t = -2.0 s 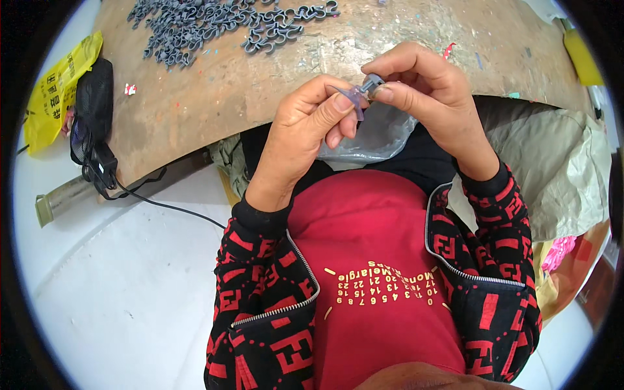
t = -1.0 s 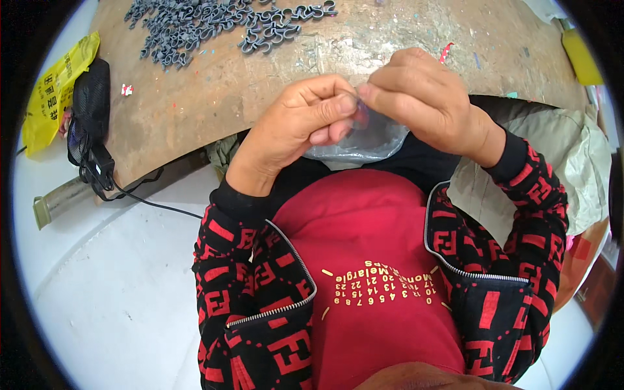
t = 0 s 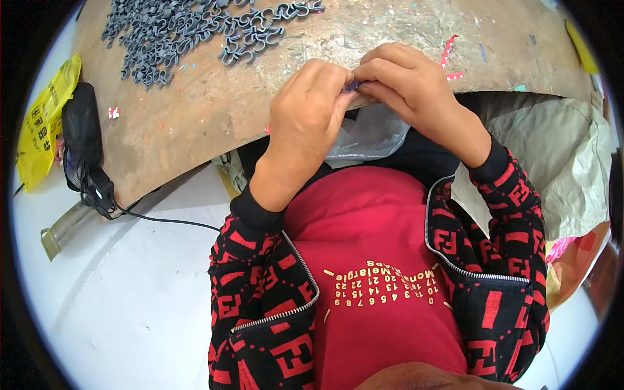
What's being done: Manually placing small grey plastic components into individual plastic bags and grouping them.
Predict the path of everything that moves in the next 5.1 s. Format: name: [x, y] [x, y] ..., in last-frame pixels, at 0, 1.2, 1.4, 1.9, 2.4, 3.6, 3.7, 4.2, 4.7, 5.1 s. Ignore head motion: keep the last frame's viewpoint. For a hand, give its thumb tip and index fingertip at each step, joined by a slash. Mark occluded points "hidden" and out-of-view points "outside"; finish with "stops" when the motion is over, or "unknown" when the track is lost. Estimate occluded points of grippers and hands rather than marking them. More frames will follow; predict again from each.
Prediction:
translucent purple suction cup: [349, 87] hidden hidden [362, 141] hidden hidden hidden hidden hidden hidden
grey plastic clip: [357, 84] hidden hidden [368, 139] hidden hidden hidden hidden hidden hidden
left hand: [347, 95]/[345, 83] [350, 86]/[356, 83] [352, 73]/[354, 68] [361, 148]/[365, 125] [340, 140]/[341, 122] [278, 91]/[274, 76] [277, 91]/[274, 76] [280, 96]/[277, 77] [278, 101]/[271, 79] [277, 89]/[275, 71]
right hand: [370, 86]/[362, 72] [370, 78]/[368, 63] [364, 69]/[361, 56] [375, 10]/outside outside outside outside outside outside outside

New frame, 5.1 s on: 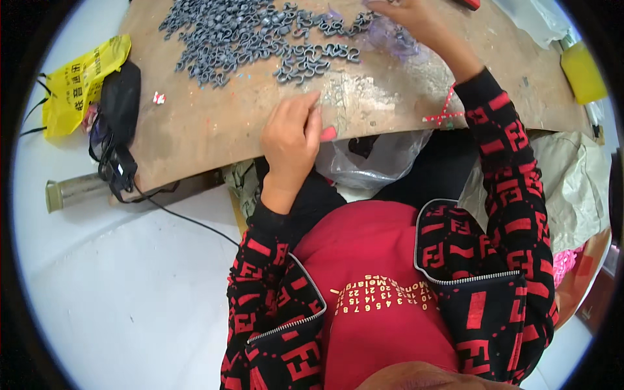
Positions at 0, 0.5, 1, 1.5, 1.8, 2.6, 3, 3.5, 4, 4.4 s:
translucent purple suction cup: hidden [392, 93] [385, 90] [385, 90] [385, 90] [388, 88] [375, 93] [379, 91] [378, 89] [381, 103]
grey plastic clip: hidden hidden hidden hidden hidden hidden [351, 89] [425, 110] [427, 110] [406, 102]
clear plastic bag of assembled parts: [371, 158] [371, 158] [368, 159] [365, 162] [367, 166] [383, 172] stops
left hand: [313, 113]/[315, 98] [309, 76]/[310, 66] [348, 186]/[356, 184] [339, 190]/[343, 190] [352, 194]/[361, 177] [312, 79]/[313, 70] [341, 97]/[342, 96] [374, 113]/[370, 96] [371, 100]/[371, 90] [383, 116]/[380, 87]
right hand: [369, 3]/outside [387, 98]/[382, 84] [389, 190]/[377, 173] [402, 184]/[401, 176] [398, 174]/[392, 161] [402, 93]/[399, 81] [386, 98]/[380, 81] [424, 116]/[427, 106] [432, 112]/[437, 112] [405, 111]/[401, 93]

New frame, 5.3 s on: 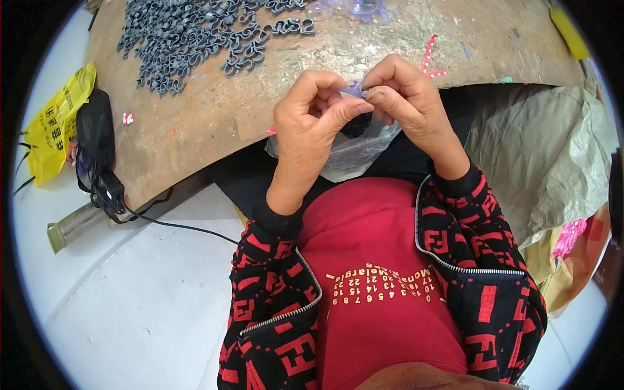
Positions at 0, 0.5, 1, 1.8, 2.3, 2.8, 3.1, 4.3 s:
translucent purple suction cup: [352, 93] [348, 105] [346, 115] [349, 112] [349, 112] [348, 113] [354, 120] [336, 87]
grey plastic clip: [366, 93] [375, 104] [373, 91] [365, 95] [364, 96] [362, 94] [365, 103] [348, 83]
left hand: [366, 105]/[343, 85] [361, 114]/[347, 102] [340, 115]/[346, 109] [348, 110]/[353, 103] [348, 110]/[352, 103] [345, 112]/[349, 104] [342, 117]/[343, 113] [334, 100]/[331, 79]
right hand: [371, 89]/[368, 90] [379, 97]/[373, 106] [381, 95]/[367, 84] [373, 103]/[365, 95] [373, 101]/[370, 91] [369, 103]/[367, 93] [369, 113]/[368, 96] [355, 89]/[357, 77]

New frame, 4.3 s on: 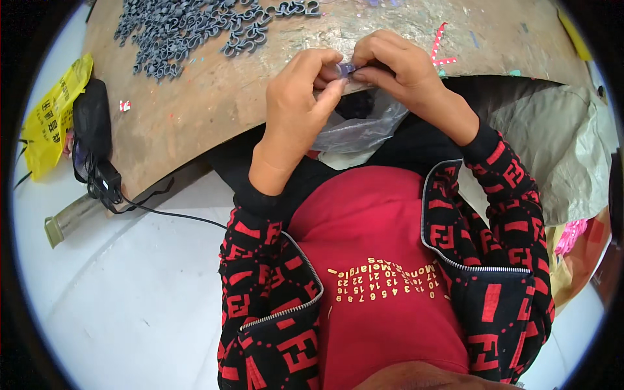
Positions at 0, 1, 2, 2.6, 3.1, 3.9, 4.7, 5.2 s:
translucent purple suction cup: [342, 70] hidden [345, 66] [317, 77] [354, 120] hidden hidden hidden
grey plastic clip: [354, 67] hidden [357, 60] [335, 69] [358, 118] hidden hidden hidden
translucent purple suction cup: hidden hidden hidden hidden hidden [415, 8] [287, 83] [318, 82]
left hand: [340, 84]/[337, 62] [345, 76]/[348, 70] [348, 68]/[342, 60] [313, 89]/[310, 75] [350, 123]/[352, 108] [359, 119]/[360, 91] [293, 91]/[289, 87] [328, 99]/[318, 92]
right hand: [362, 73]/[364, 61] [365, 68]/[359, 54] [361, 58]/[360, 46] [385, 93]/[385, 83] [373, 165]/[365, 157] [411, 12]/outside [327, 18]/[312, 8] [360, 28]/[358, 21]

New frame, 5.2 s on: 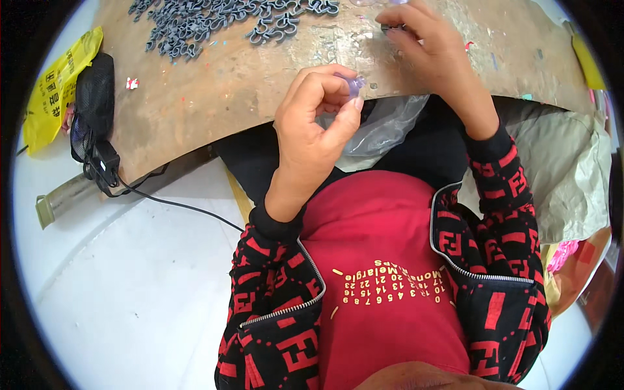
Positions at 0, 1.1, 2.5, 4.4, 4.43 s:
translucent purple suction cup: [348, 84] [363, 93] [352, 94] [366, 95] [368, 97]
grey plastic clip: [392, 27] [377, 92] [361, 102] [392, 79] [390, 79]
left hand: [356, 102]/[346, 93] [353, 107]/[354, 100] [357, 94]/[361, 78] [361, 94]/[362, 87] [361, 95]/[361, 86]
right hand: [392, 36]/[392, 28] [388, 96]/[384, 82] [376, 105]/[366, 90] [395, 98]/[390, 76] [396, 97]/[391, 75]

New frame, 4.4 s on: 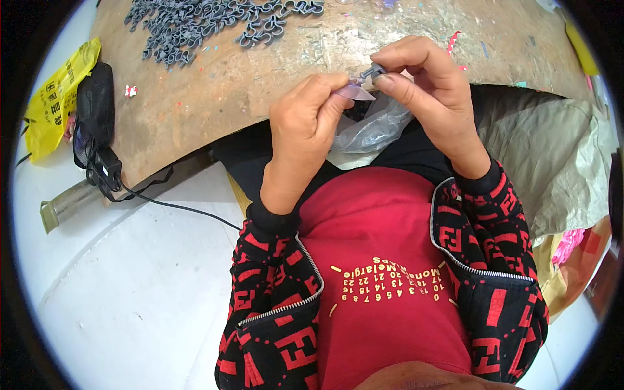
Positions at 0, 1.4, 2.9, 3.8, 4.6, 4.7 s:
translucent purple suction cup: [355, 91] [350, 96] [343, 70] [348, 69] stops
grey plastic clip: [374, 71] [359, 90] [359, 64] [357, 66] hidden hidden
left hand: [347, 90]/[347, 81] [343, 100]/[338, 92] [343, 84]/[336, 59] [345, 78]/[344, 62] [351, 74]/[349, 62] [351, 75]/[349, 63]
right hand: [381, 88]/[374, 67] [368, 89]/[362, 75] [368, 68]/[353, 54] [363, 72]/[358, 56] [366, 72]/[361, 59] [367, 73]/[362, 59]

